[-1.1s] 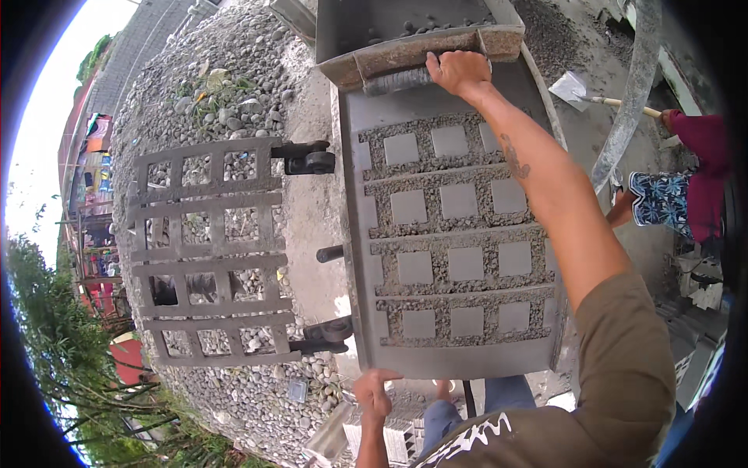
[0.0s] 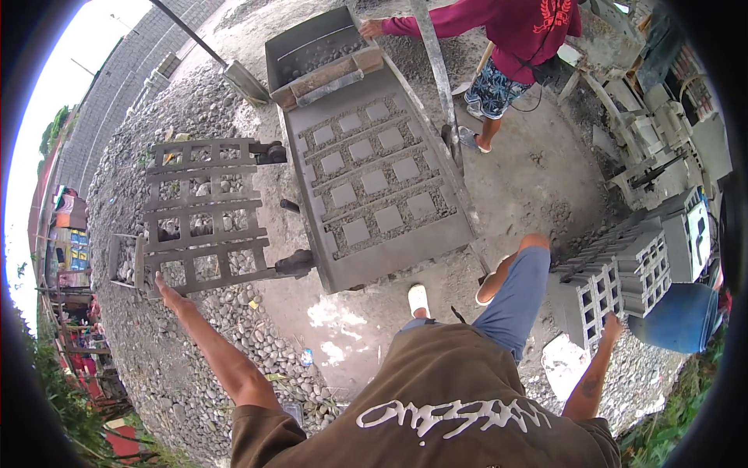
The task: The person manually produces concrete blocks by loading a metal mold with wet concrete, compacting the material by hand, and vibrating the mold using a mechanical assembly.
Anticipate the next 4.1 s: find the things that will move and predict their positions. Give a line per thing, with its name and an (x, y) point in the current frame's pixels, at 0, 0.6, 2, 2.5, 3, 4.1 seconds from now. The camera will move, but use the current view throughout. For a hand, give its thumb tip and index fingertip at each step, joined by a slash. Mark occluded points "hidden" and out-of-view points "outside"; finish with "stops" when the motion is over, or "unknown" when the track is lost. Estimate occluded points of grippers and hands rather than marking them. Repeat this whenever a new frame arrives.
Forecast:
hinged metal tamper grid: (205, 215) (357, 153) (376, 152) (364, 136) (185, 180) (185, 180)
left hand: (152, 277)/(157, 277) (424, 218)/(396, 181) (426, 160)/(411, 168) (369, 113)/(360, 117) (205, 162)/(209, 157) (382, 357)/(388, 354)
right hand: (611, 311)/(610, 314) (574, 309)/(575, 310) (699, 280)/(703, 272) unknown

